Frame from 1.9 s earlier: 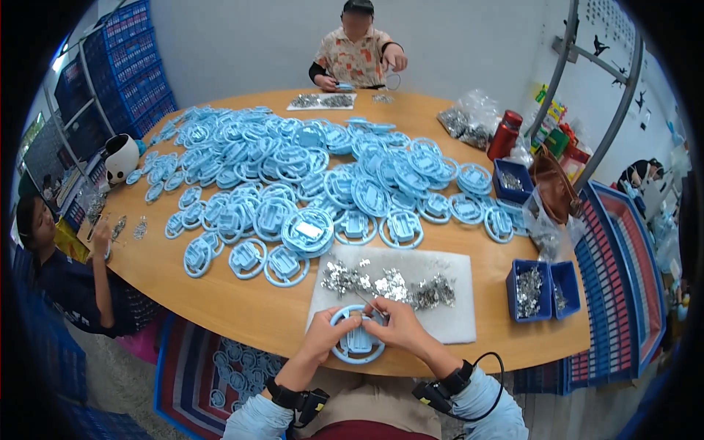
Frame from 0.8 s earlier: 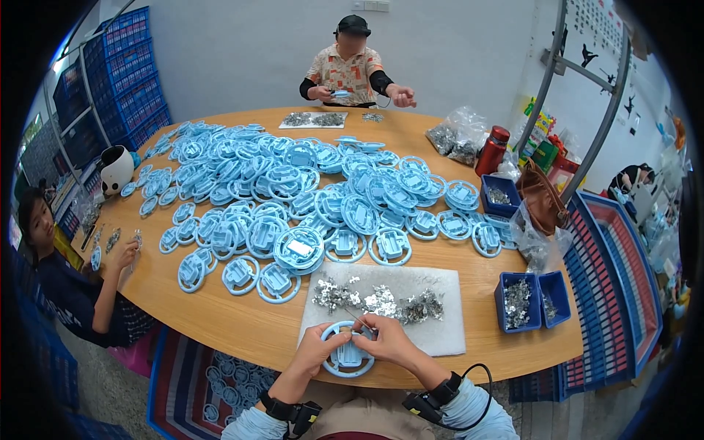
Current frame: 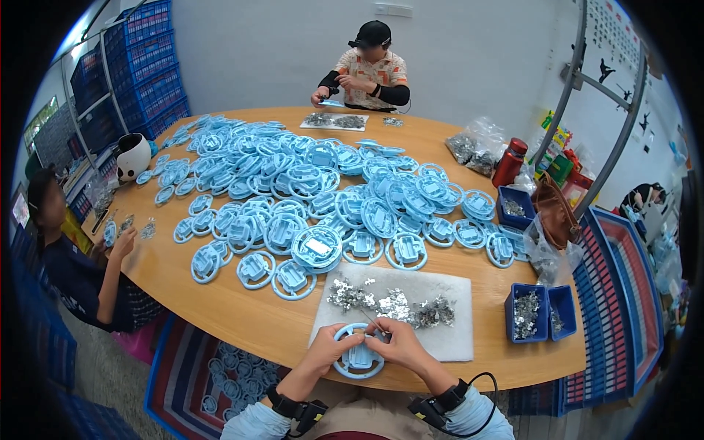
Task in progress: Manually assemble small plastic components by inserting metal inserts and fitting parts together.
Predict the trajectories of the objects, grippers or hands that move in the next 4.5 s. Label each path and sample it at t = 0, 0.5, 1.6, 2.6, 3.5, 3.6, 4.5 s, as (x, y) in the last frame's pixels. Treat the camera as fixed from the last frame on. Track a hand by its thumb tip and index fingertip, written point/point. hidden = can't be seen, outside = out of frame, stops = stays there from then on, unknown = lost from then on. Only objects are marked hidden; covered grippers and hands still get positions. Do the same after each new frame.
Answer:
light blue plastic wheel-shaped part: (359, 351) (358, 352) (355, 333) stops
small thin screwdriver: (376, 327) (376, 328) (365, 308) (453, 252) (471, 251) (471, 251) hidden
left hand: (361, 336)/(362, 332) (362, 336)/(362, 332) (353, 319)/(347, 308) (445, 388)/(452, 367) (451, 399)/(449, 393) (450, 402)/(449, 396) (449, 409)/(451, 399)
right hand: (368, 342)/(371, 332) (367, 340)/(371, 334) (360, 322)/(362, 312) (447, 237)/(444, 238) (461, 242)/(459, 245) (459, 244)/(457, 247) (445, 248)/(445, 251)

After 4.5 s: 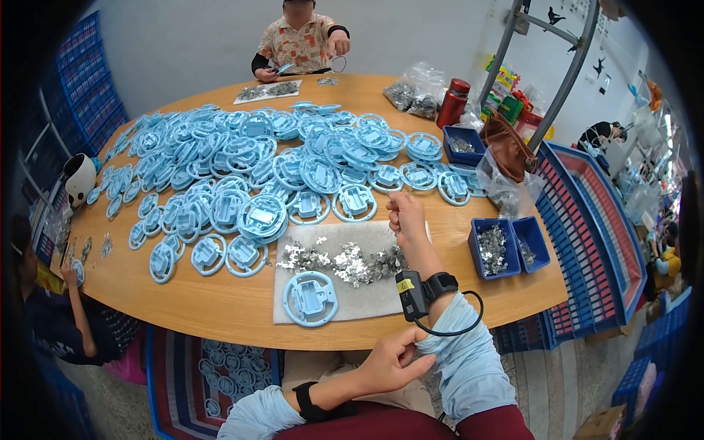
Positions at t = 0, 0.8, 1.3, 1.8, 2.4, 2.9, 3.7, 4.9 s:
small thin screwdriver: hidden (412, 194) (393, 195) (373, 197) (358, 242) (378, 217) (417, 168) hidden
left hand: (431, 360)/(430, 349) (420, 337)/(420, 344) (443, 368)/(438, 359) (464, 359)/(462, 319) (455, 335)/(459, 331) (440, 353)/(431, 355) (436, 356)/(424, 347) (455, 339)/(461, 315)
right hand: (391, 193)/(393, 196) (395, 192)/(396, 197) (386, 194)/(387, 198) (375, 205)/(377, 203) (361, 247)/(363, 243) (381, 200)/(381, 202) (411, 165)/(410, 167) (380, 180)/(382, 179)

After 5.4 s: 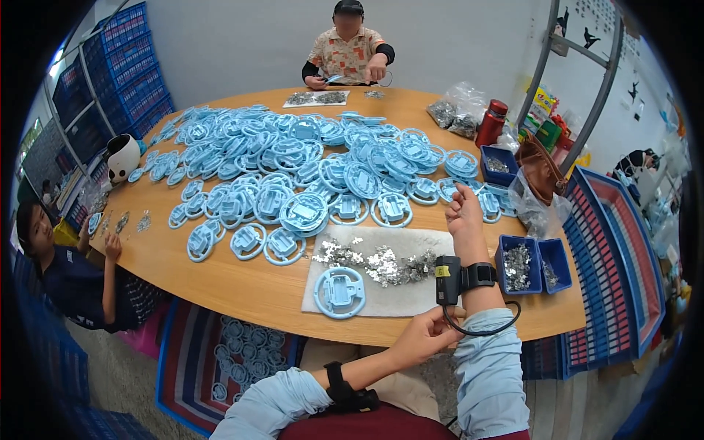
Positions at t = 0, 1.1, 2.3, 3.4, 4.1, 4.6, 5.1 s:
small thin screwdriver: (475, 192) (490, 193) hidden (495, 185) (481, 196) (471, 196) (460, 195)
left hand: (459, 330)/(463, 311) (468, 377)/(453, 372) (469, 294)/(454, 317) (466, 351)/(441, 354) (430, 326)/(430, 309) (412, 331)/(411, 322) (424, 342)/(437, 338)
right hand: (458, 182)/(459, 189) (469, 190)/(469, 193) (394, 238)/(395, 234) (474, 178)/(474, 184) (480, 176)/(478, 179) (430, 193)/(429, 204) (441, 185)/(434, 185)

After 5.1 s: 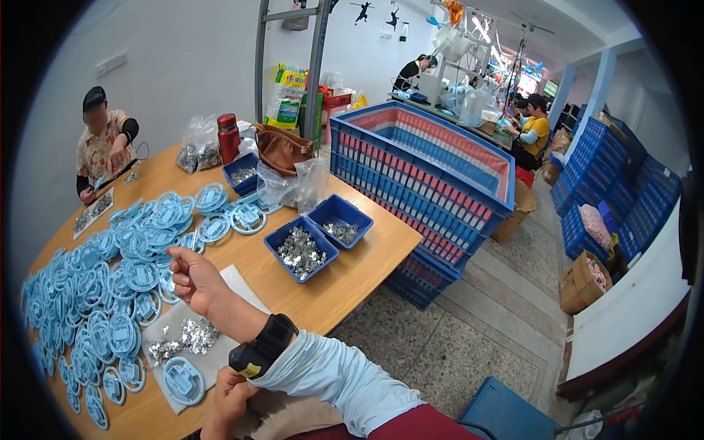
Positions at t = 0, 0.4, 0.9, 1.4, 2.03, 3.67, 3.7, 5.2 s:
small thin screwdriver: (195, 242) (182, 245) (200, 243) (196, 241) hidden hidden hidden (200, 299)
left hand: (255, 383)/(262, 372) (260, 397)/(248, 365) (245, 378)/(232, 346) (226, 359)/(243, 335) (184, 368)/(213, 333) (248, 347)/(260, 336) (247, 343)/(263, 335) (269, 329)/(265, 324)
right hand: (172, 247)/(171, 250) (162, 248)/(160, 250) (178, 247)/(179, 253) (171, 245)/(175, 252) (140, 229)/(142, 231) (176, 232)/(180, 237) (179, 230)/(183, 234) (206, 281)/(209, 281)

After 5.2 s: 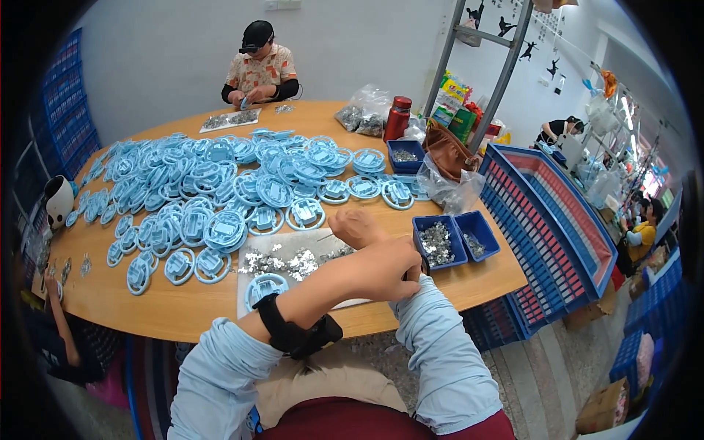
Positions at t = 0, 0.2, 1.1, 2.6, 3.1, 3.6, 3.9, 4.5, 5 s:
small thin screwdriver: (327, 236) (329, 238) (334, 277) (289, 328) (299, 292) (311, 249) (319, 221) (461, 193) (517, 183)
left hand: (410, 286)/(407, 281) (410, 287)/(404, 283) (277, 203)/(281, 209) (201, 215)/(205, 219) (179, 229)/(181, 229) (229, 209)/(233, 217) (244, 211)/(246, 219) (435, 383)/(437, 364) (462, 406)/(471, 402)
right hand: (342, 225)/(345, 227) (344, 227)/(345, 227) (312, 291)/(312, 293) (273, 349)/(272, 346) (257, 383)/(252, 372) (280, 380)/(273, 368) (299, 236)/(293, 246) (388, 132)/(391, 138) (499, 170)/(499, 170)

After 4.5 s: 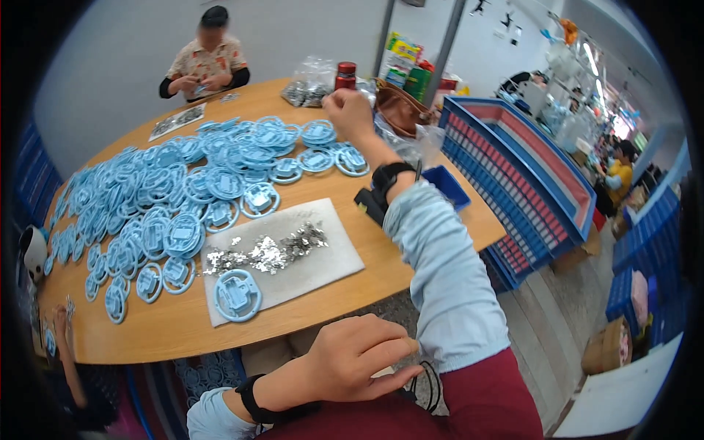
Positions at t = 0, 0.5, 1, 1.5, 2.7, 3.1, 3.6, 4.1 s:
small thin screwdriver: (416, 148) (478, 131) (432, 91) (426, 66) hidden (385, 92) (334, 197) (311, 252)
left hand: (416, 365)/(413, 345) (453, 383)/(462, 375) (447, 372)/(458, 354) (443, 372)/(447, 368) (426, 408)/(427, 402) (424, 397)/(433, 390) (311, 293)/(312, 294) (239, 310)/(243, 311)
right hand: (326, 96)/(331, 103) (456, 119)/(456, 120) (411, 91)/(405, 93) (404, 58)/(401, 63) (348, 99)/(354, 101) (361, 93)/(356, 99) (325, 172)/(316, 179) (295, 261)/(298, 263)

